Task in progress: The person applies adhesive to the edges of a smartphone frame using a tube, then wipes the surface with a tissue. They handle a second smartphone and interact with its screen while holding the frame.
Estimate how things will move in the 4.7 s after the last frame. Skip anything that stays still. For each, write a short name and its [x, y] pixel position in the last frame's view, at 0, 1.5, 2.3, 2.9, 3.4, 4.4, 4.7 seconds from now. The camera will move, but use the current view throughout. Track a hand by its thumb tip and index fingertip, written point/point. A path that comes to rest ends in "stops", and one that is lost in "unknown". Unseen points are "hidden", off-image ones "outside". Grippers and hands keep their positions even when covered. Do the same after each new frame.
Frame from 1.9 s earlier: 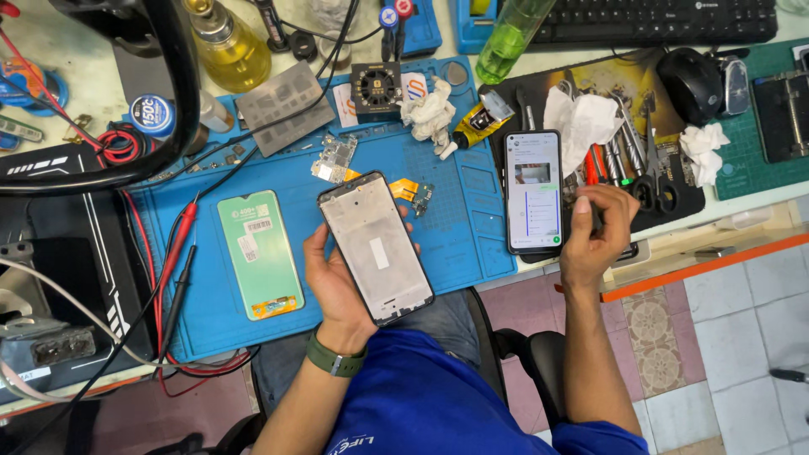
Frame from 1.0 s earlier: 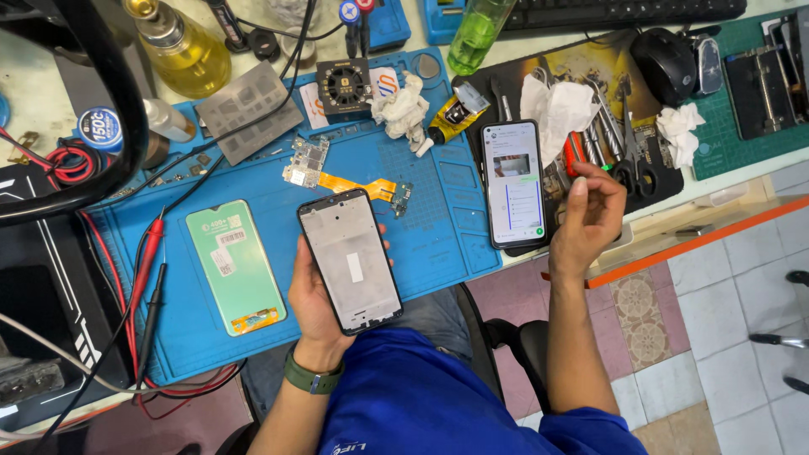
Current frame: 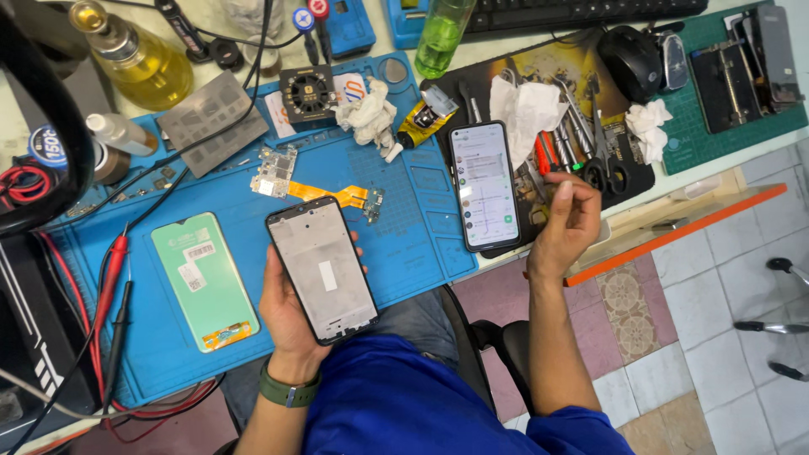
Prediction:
bare gray smartphone frame: [322, 269] [316, 285] [325, 272] [322, 272] [322, 273] stops
left hand: [267, 247]/[327, 217] [262, 263]/[318, 234] [272, 249]/[333, 222] [268, 248]/[330, 220] [266, 249]/[330, 221] stops
right hand: [567, 188]/[557, 192] [557, 201]/[566, 192] [532, 199]/[526, 191] [554, 200]/[521, 191] [513, 201]/[495, 202] [560, 193]/[536, 200] [562, 195]/[540, 201]

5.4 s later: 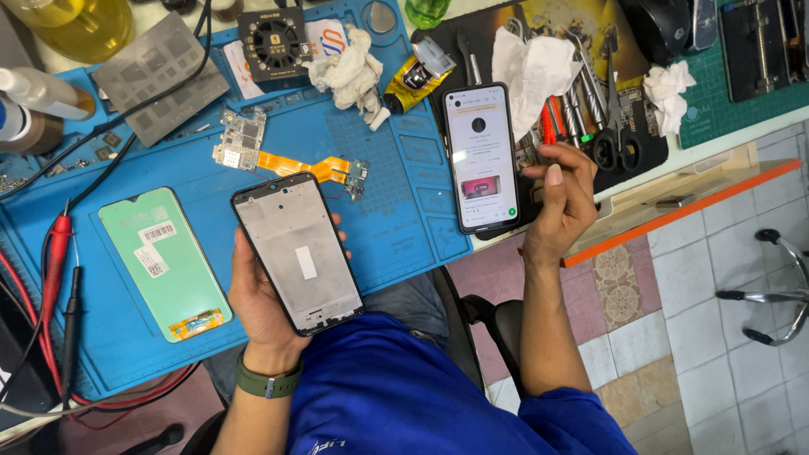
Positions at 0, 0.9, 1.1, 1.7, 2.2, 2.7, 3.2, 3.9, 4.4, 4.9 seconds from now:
bare gray smartphone frame: [297, 254] [300, 252] [299, 252] [298, 252] [298, 252] [302, 248] [331, 252] [215, 330] [231, 332] [234, 321]
black smartphone with lit screen: [480, 158] [480, 158] [480, 158] [480, 158] [480, 158] [482, 156] [485, 173] [264, 293] [326, 273] [315, 269]
left hand: [235, 231]/[304, 195] [234, 228]/[305, 194] [234, 228]/[306, 193] [232, 229]/[305, 194] [234, 229]/[306, 193] [239, 226]/[314, 193] [259, 224]/[351, 181] [97, 330]/[212, 253] [111, 318]/[235, 249] [114, 308]/[229, 237]
right hand: [551, 170]/[524, 172] [548, 179]/[522, 180] [547, 180]/[521, 179] [544, 180]/[520, 178] [527, 179]/[553, 147] [462, 220]/[510, 173] [458, 229]/[502, 201] [367, 357]/[385, 218] [420, 295]/[394, 216] [384, 348]/[388, 211]

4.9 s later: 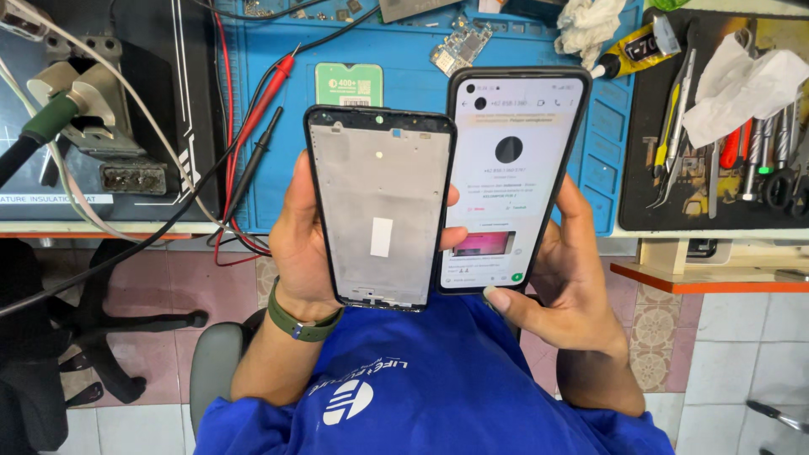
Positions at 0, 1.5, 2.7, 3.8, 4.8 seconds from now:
bare gray smartphone frame: [380, 211] [380, 218] [397, 226] [396, 225] [407, 227]
black smartphone with lit screen: [511, 179] [504, 189] [518, 194] [520, 198] [527, 198]
left hand: [297, 156]/[406, 135] [301, 159]/[410, 139] [319, 172]/[426, 151] [322, 168]/[424, 149] [332, 171]/[435, 157]
right hand: [492, 291]/[552, 166] [495, 255]/[573, 142] [467, 271]/[586, 151] [488, 265]/[590, 153] [469, 270]/[599, 163]

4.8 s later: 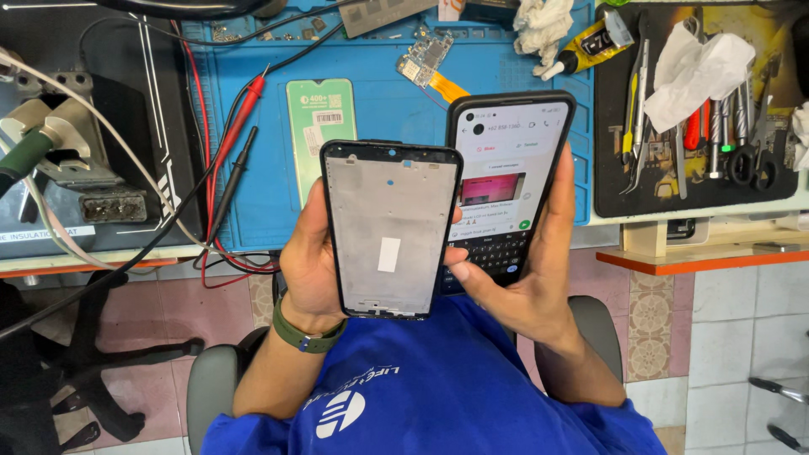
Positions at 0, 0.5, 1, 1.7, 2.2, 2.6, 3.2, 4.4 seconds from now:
black smartphone with lit screen: [504, 193] [502, 196] [502, 198] [499, 203] [497, 201] [498, 201] [502, 205] [498, 209]
left hand: [311, 183]/[411, 161] [304, 181]/[402, 158] [305, 181]/[406, 156] [303, 179]/[401, 156] [294, 185]/[394, 158] [297, 185]/[398, 160] [302, 182]/[399, 159] [307, 182]/[399, 163]
right hand: [455, 269]/[567, 154] [468, 279]/[570, 149] [496, 276]/[563, 153] [498, 286]/[562, 161] [477, 284]/[560, 154] [493, 274]/[562, 160] [491, 291]/[566, 167] [528, 254]/[571, 163]

